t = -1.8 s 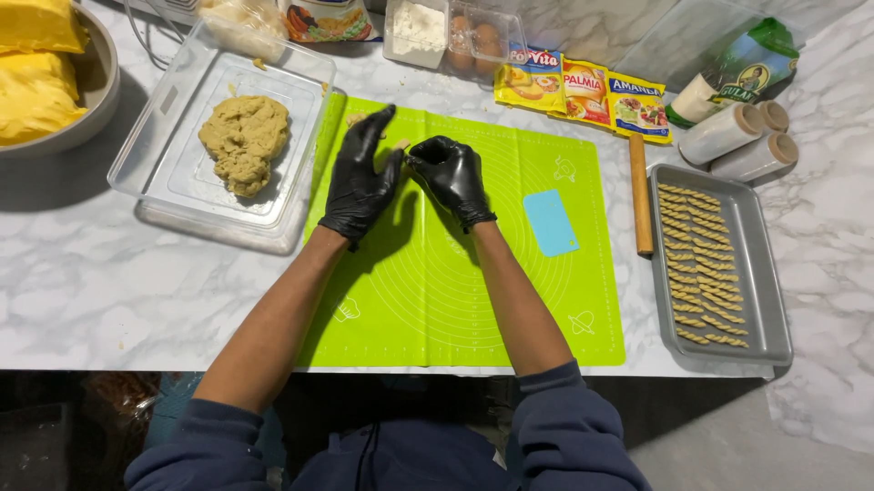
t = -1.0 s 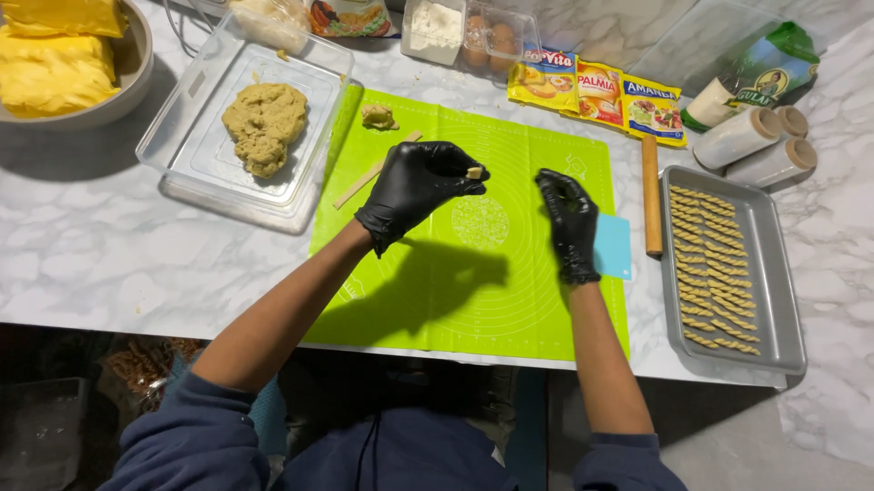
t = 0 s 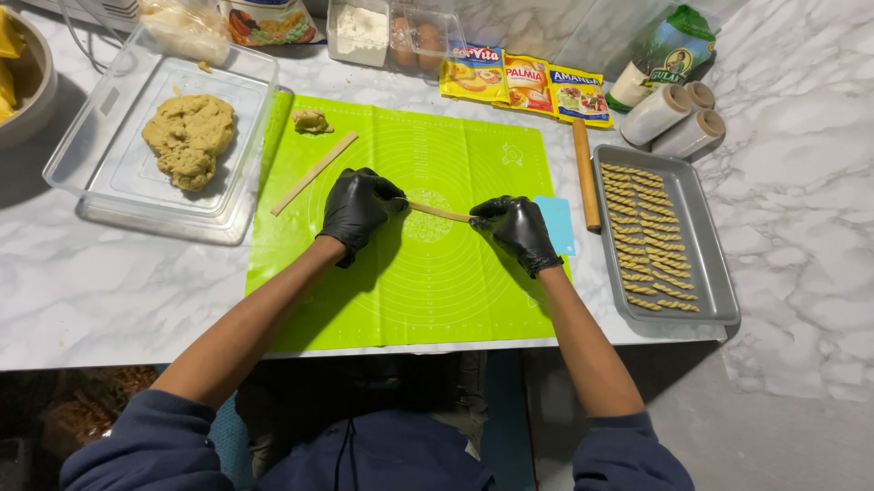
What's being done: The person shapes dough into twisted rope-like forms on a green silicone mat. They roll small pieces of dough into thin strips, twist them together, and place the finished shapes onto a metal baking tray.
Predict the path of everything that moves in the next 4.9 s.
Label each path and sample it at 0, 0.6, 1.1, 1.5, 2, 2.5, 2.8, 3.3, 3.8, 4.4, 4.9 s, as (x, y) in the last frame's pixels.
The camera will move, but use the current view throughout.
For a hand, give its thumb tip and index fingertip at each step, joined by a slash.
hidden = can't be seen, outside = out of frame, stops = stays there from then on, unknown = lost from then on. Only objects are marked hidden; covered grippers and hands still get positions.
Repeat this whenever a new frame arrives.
dough strip shaped into a twist: (440, 211) (450, 209) (452, 209) (457, 211) (445, 210) (442, 209) (447, 210) stops
left hand: (402, 201)/(400, 195) (398, 198)/(394, 196) (394, 210)/(393, 207) (408, 217)/(413, 204) (420, 224)/(423, 202) (431, 225)/(436, 206) (432, 225)/(442, 206) (440, 232)/(449, 209) (459, 241)/(468, 216) (471, 244)/(484, 214) (480, 249)/(494, 217)
right hand: (473, 221)/(473, 213) (403, 200)/(407, 196) (412, 205)/(408, 200) (418, 208)/(421, 203) (433, 210)/(431, 200) (439, 213)/(438, 208) (447, 211)/(446, 207) (456, 214)/(459, 209) (472, 216)/(474, 212) (486, 220)/(486, 211) (495, 221)/(497, 211)

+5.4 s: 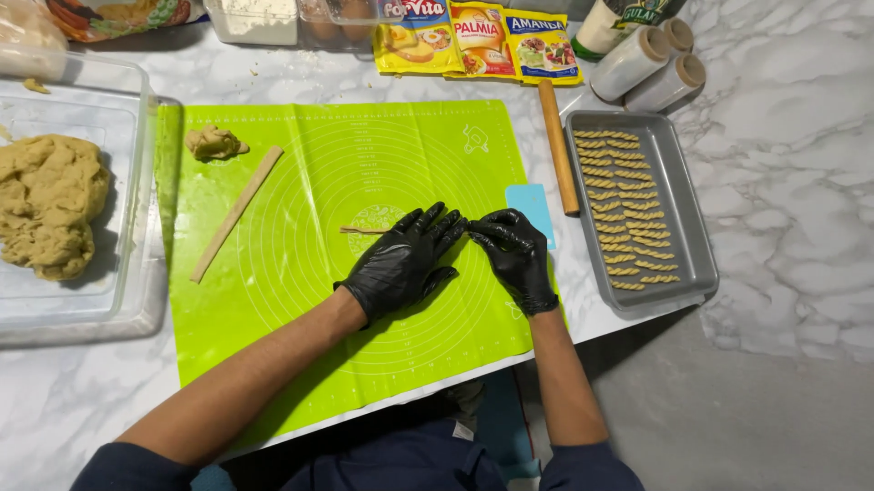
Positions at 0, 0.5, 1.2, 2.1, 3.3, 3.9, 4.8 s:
dough strip shaped into a twist: (411, 232) (417, 233) (425, 252) (419, 302) (423, 295) (421, 328) (422, 252)
left hand: (455, 272)/(467, 226) (456, 273)/(465, 214) (428, 311)/(426, 241) (361, 336)/(370, 301) (417, 375)/(420, 311) (355, 341)/(366, 307) (409, 324)/(419, 264)
right hand: (469, 231)/(472, 226) (465, 265)/(471, 226) (423, 287)/(449, 234) (464, 317)/(467, 291) (414, 357)/(426, 300) (469, 337)/(471, 313) (423, 307)/(445, 252)

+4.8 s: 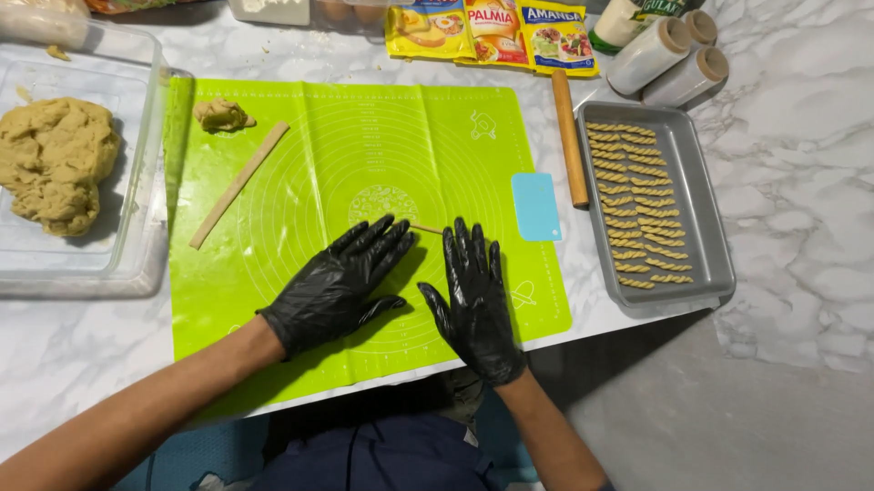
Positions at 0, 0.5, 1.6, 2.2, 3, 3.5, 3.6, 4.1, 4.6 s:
dough strip shaped into a twist: (421, 228) (414, 264) (438, 190) (439, 217) (423, 244) (415, 256) (414, 256) (409, 256) (404, 252)
left hand: (404, 300)/(417, 240) (375, 337)/(389, 272) (395, 220)/(403, 169) (384, 229)/(394, 189) (377, 217)/(389, 203) (382, 219)/(389, 198) (377, 217)/(387, 198) (374, 218)/(384, 202) (361, 205)/(377, 197)
right hand: (420, 284)/(444, 229) (405, 328)/(425, 269) (466, 228)/(481, 190) (450, 244)/(486, 198) (406, 308)/(457, 270) (362, 350)/(404, 302) (362, 351)/(399, 305) (352, 362)/(388, 314) (413, 367)/(374, 327)

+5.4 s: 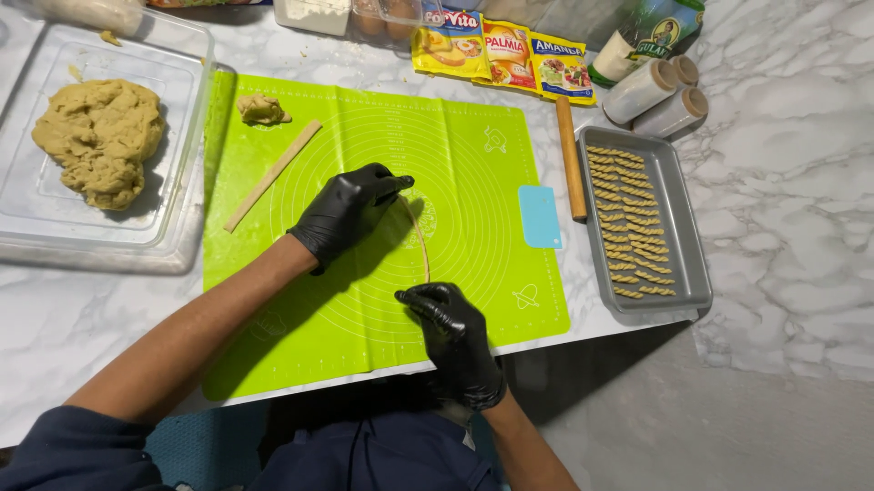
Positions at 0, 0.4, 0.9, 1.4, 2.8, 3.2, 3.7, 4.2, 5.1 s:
dough strip shaped into a twist: (421, 241) (434, 227) (449, 220) (447, 217) (431, 200) (434, 200) (426, 185) (425, 180) (432, 177)
left hand: (394, 197)/(412, 184) (436, 217)/(448, 200) (452, 206)/(455, 190) (434, 190)/(430, 179) (394, 209)/(407, 183) (392, 214)/(402, 188) (394, 213)/(399, 188) (399, 187)/(398, 182) (387, 203)/(410, 176)
right hand: (402, 306)/(401, 298) (443, 217)/(444, 206) (430, 233)/(464, 191) (446, 244)/(461, 225) (445, 181)/(459, 139) (459, 212)/(458, 193) (447, 183)/(447, 144) (445, 170)/(447, 163) (453, 170)/(456, 167)

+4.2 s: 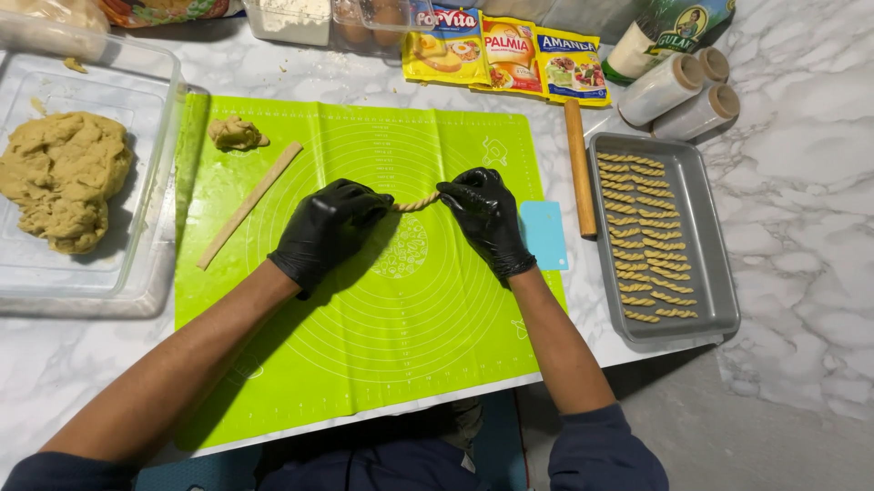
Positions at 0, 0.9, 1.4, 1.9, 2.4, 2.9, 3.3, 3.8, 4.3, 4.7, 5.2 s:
light blue plastic dough scraper: (544, 236) (544, 236) (544, 236) (544, 236) (537, 232) (480, 199) (485, 207) (467, 245) (397, 216) (498, 187) (508, 203)
left hand: (387, 214)/(386, 209) (375, 231)/(398, 203) (383, 210)/(387, 200) (448, 212)/(446, 198) (447, 213)/(447, 193) (439, 210)/(440, 195) (439, 206)/(442, 183) (375, 215)/(368, 197) (373, 209)/(372, 205) (366, 214)/(359, 201) (379, 214)/(373, 208)
right hand: (438, 193)/(440, 186) (446, 194)/(449, 192) (450, 192)/(452, 190) (469, 211)/(474, 191) (511, 234)/(559, 235) (459, 191)/(492, 177) (477, 206)/(499, 187) (459, 257)/(469, 226) (393, 231)/(396, 191) (478, 188)/(517, 151) (437, 204)/(436, 195)

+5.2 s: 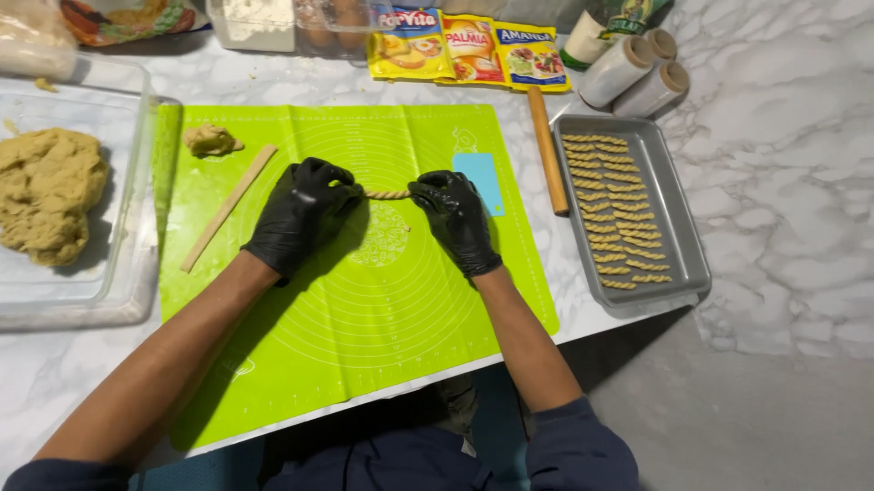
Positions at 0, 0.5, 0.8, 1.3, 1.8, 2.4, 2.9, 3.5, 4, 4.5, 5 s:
dough strip shaped into a twist: (386, 195) (392, 197) (388, 196) (418, 190) (632, 191) (651, 167) (652, 170) (640, 162) stops
left hand: (355, 209)/(348, 204) (367, 200)/(367, 196) (361, 197)/(361, 191) (393, 182)/(390, 175) (623, 164)/(615, 163) (654, 140)/(649, 138) (648, 147)/(642, 145) (609, 121)/(623, 114) (326, 203)/(337, 191) (185, 165)/(198, 124) (186, 168)/(187, 124)
right hand: (411, 195)/(409, 187) (416, 198)/(416, 187) (411, 196)/(416, 189) (443, 199)/(446, 194) (642, 205)/(646, 204) (668, 179)/(664, 176) (669, 185)/(672, 194) (677, 201)/(665, 179) (428, 195)/(448, 170) (329, 213)/(323, 203) (226, 140)/(187, 141)

